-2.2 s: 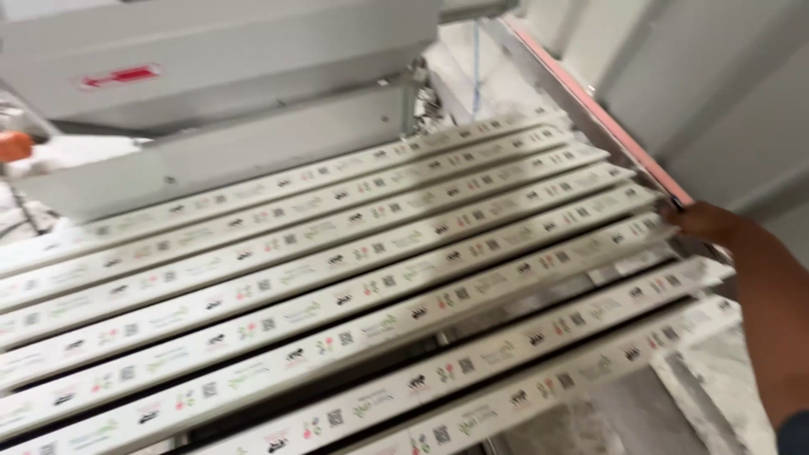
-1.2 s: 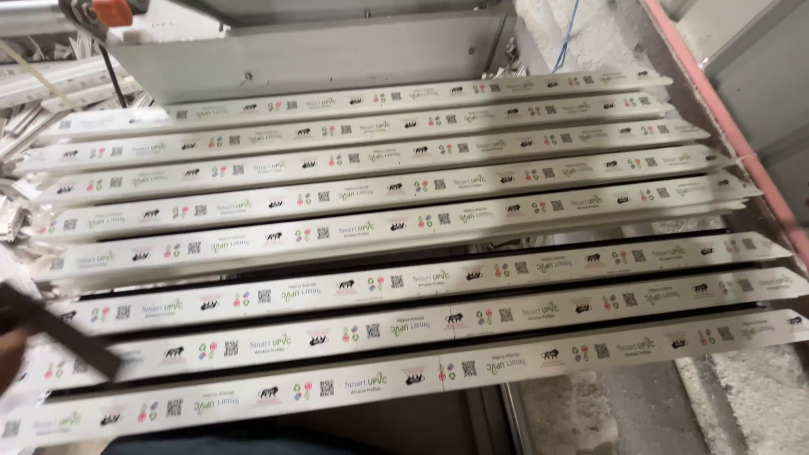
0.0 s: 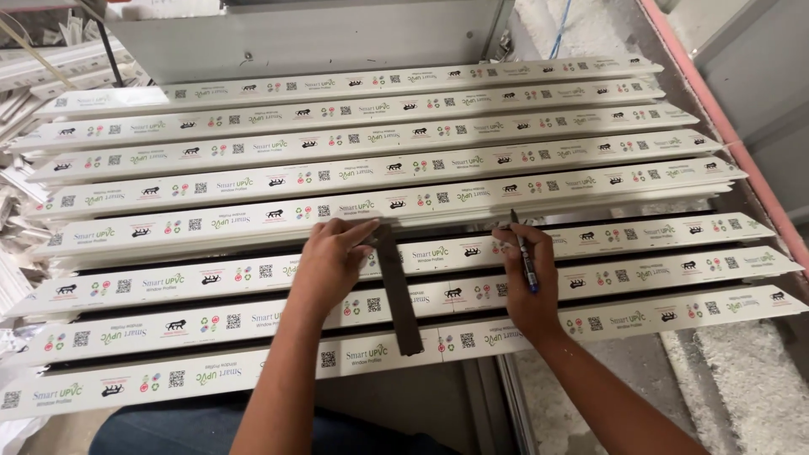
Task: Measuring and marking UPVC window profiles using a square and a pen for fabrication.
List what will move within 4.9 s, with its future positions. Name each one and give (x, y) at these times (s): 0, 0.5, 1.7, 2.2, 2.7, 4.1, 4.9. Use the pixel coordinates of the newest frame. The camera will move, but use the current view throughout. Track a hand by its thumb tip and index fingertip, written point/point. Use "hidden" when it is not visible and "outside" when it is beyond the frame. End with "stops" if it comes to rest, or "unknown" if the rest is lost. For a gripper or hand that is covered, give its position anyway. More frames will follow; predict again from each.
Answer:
dark metal try square: (396, 286) (426, 285) (428, 289) (428, 289) (426, 292) stops
blue marker pen: (525, 253) (500, 271) (470, 281) (468, 281) (480, 274) (467, 274) (446, 200)
left hand: (370, 249)/(377, 221) (395, 258)/(416, 250) (403, 281)/(426, 259) (402, 282)/(425, 260) (394, 282)/(419, 265) stops
right hand: (509, 250)/(509, 232) (482, 261)/(482, 244) (441, 318)/(451, 262) (440, 319)/(449, 263) (455, 280)/(451, 250) (448, 278)/(441, 271) (433, 211)/(435, 213)

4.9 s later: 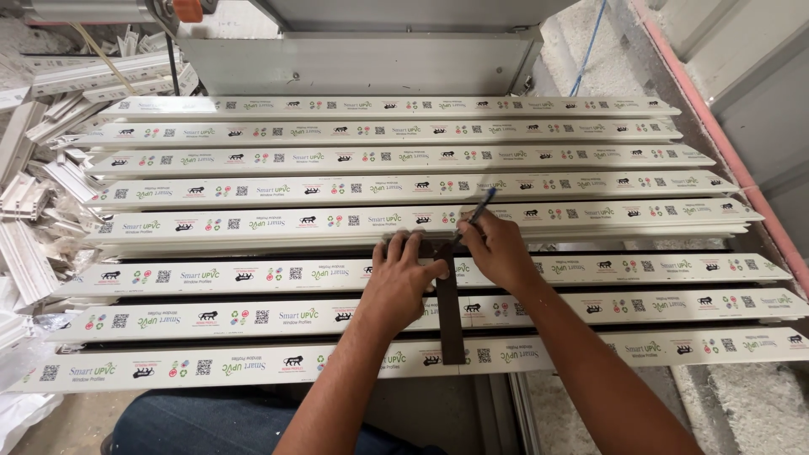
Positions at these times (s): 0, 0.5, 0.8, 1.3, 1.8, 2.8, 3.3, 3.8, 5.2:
dark metal try square: (447, 301) (437, 298) (413, 252) (403, 244) (417, 247) (418, 250) (426, 258) (422, 234) (455, 264)
blue marker pen: (477, 214) (507, 251) (522, 261) (501, 222) (497, 223) (502, 222) (474, 220) (462, 219) (494, 262)
white UPVC profile: (416, 219) (416, 219) (416, 219) (416, 231) (420, 232) (419, 239) (423, 246) stops
left hand: (416, 284)/(445, 268) (414, 260)/(417, 234) (379, 234)/(373, 216) (366, 220)/(360, 214) (371, 233)/(359, 236) (367, 234)/(357, 225) (378, 239)/(364, 234) (387, 240)/(373, 243) (428, 245)/(450, 230)
right hand: (464, 223)/(465, 225) (494, 239)/(497, 227) (507, 235)/(513, 224) (527, 225)/(515, 215) (522, 229)/(512, 217) (529, 231)/(510, 216) (480, 226)/(483, 227) (474, 236)/(483, 235) (460, 271)/(476, 232)

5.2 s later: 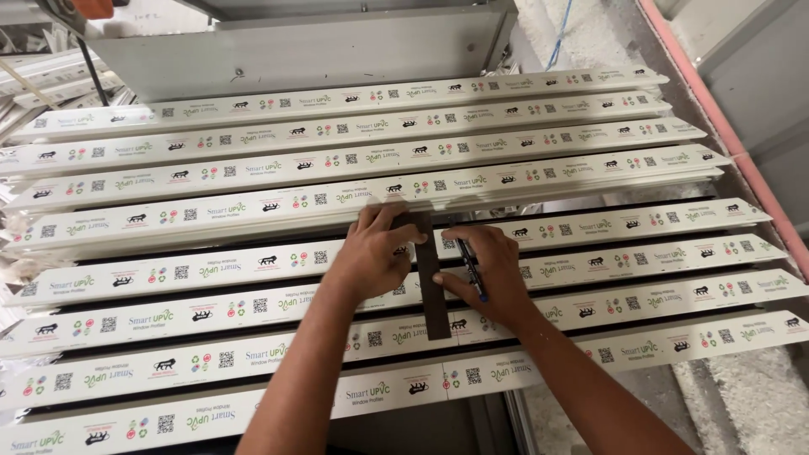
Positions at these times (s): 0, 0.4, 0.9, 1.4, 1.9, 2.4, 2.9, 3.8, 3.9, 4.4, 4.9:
dark metal try square: (430, 273) (431, 273) (430, 273) (429, 274) (428, 275) (428, 276) (418, 274) (340, 237) (343, 238) (348, 249) (348, 243)
blue marker pen: (471, 268) (470, 267) (483, 251) (469, 256) (476, 258) (457, 198) (481, 225) (458, 194) (456, 193) (463, 192) (464, 186)
white UPVC profile: (386, 191) (386, 191) (386, 191) (386, 191) (386, 191) (386, 191) (386, 191) (384, 208) (387, 208) (387, 207) (384, 213)
left hand: (399, 255)/(421, 236) (397, 269)/(424, 243) (398, 264)/(425, 242) (392, 262)/(425, 239) (391, 258)/(425, 238) (390, 259)/(425, 239) (386, 245)/(393, 213) (323, 207)/(322, 207) (323, 208)/(322, 208) (321, 221)/(318, 199) (321, 227)/(317, 204)
right hand: (436, 281)/(449, 236) (435, 282)/(446, 238) (460, 241)/(459, 235) (446, 250)/(450, 245) (449, 261)/(453, 260) (439, 216)/(445, 218) (455, 211)/(463, 209) (476, 195)/(469, 187) (477, 192)/(470, 186) (483, 191)/(468, 181) (485, 193)/(463, 181)

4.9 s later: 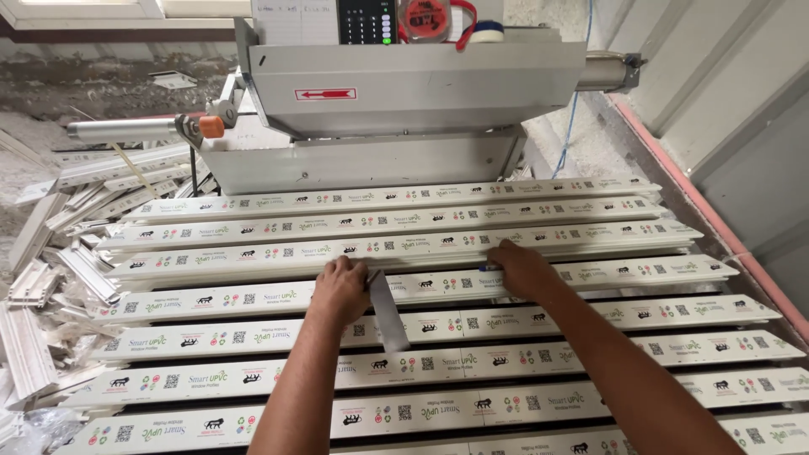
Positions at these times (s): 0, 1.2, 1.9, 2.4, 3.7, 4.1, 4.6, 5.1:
dark metal try square: (386, 310) (434, 303) stops
blue marker pen: (490, 265) (514, 275) (474, 300) (479, 298) (484, 299) (465, 256) (470, 263) (502, 277)
left hand: (364, 293)/(362, 274) (414, 272)/(410, 246) (419, 286)/(435, 275) (422, 298)/(438, 278) (413, 303)/(438, 279) (412, 304)/(436, 281) (414, 305)/(436, 279) (413, 291)/(427, 271)
right hand: (509, 272)/(490, 261) (533, 264)/(508, 264) (444, 310)/(456, 281) (452, 299)/(457, 277) (461, 297)/(462, 294) (452, 266)/(454, 270) (453, 269)/(453, 265) (483, 272)/(481, 269)

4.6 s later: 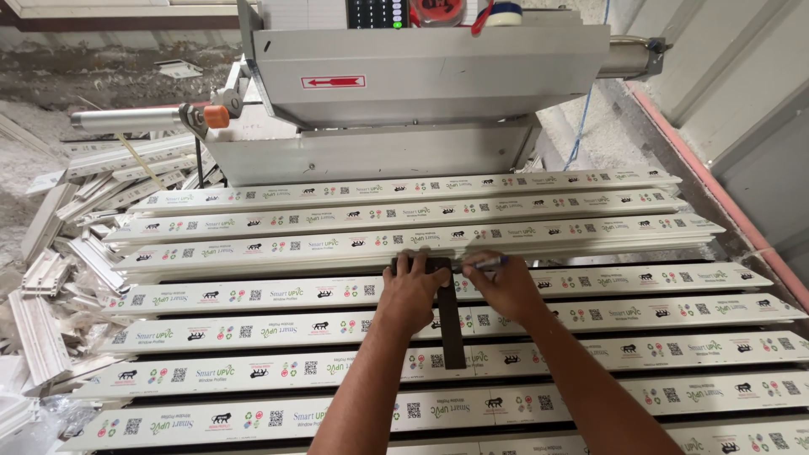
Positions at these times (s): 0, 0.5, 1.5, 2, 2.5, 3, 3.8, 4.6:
dark metal try square: (449, 311) (449, 311) (365, 299) (391, 277) (393, 282) (375, 221) (413, 331) (441, 318)
blue marker pen: (483, 263) (518, 280) (545, 246) (480, 248) (471, 247) (468, 233) (505, 291) (473, 300)
white UPVC profile: (420, 239) (420, 239) (416, 241) (418, 248) (419, 253) (413, 258) stops
left hand: (421, 309)/(446, 280) (420, 293)/(436, 271) (359, 257)/(369, 233) (368, 253)/(364, 235) (365, 264)/(364, 235) (382, 254)/(368, 239) (406, 286)/(407, 250) (414, 283)/(434, 262)
right hand: (465, 270)/(464, 265) (498, 275)/(495, 270) (515, 227)/(500, 229) (484, 239)/(477, 229) (486, 249)/(476, 233) (472, 241)/(478, 239) (494, 273)/(485, 271) (446, 306)/(456, 276)

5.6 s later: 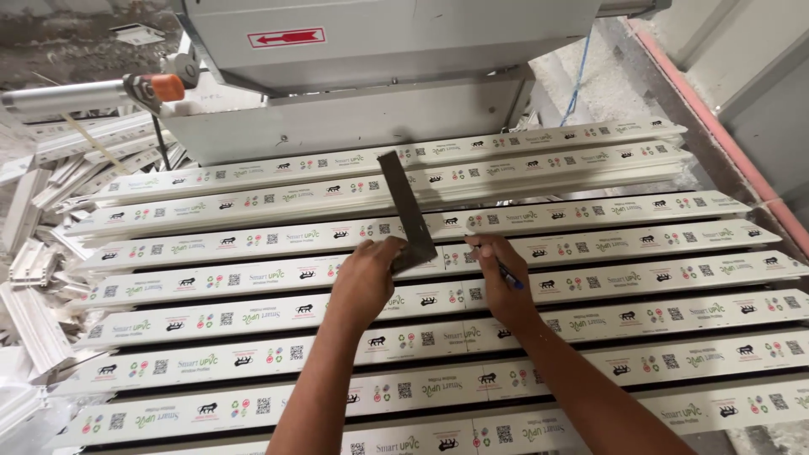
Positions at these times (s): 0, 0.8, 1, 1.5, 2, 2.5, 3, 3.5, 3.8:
dark metal try square: (408, 212) (428, 240) (428, 245) (427, 246) (426, 245) (424, 245) (418, 234) (418, 252) (430, 301)
blue marker pen: (504, 272) (467, 271) (475, 268) (469, 270) (464, 270) (464, 270) (467, 268) (491, 270) (472, 277)
left hand: (381, 268)/(402, 245) (418, 290)/(413, 267) (420, 295)/(398, 265) (424, 308)/(395, 261) (429, 306)/(396, 251) (425, 306)/(395, 251) (406, 277)/(395, 256) (372, 203)/(389, 192) (397, 250)/(409, 244)
right hand: (482, 247)/(468, 241) (451, 274)/(451, 247) (460, 261)/(463, 242) (457, 263)/(461, 244) (455, 262)/(459, 245) (453, 264)/(458, 244) (455, 262)/(460, 243) (481, 254)/(483, 238) (455, 266)/(455, 251)

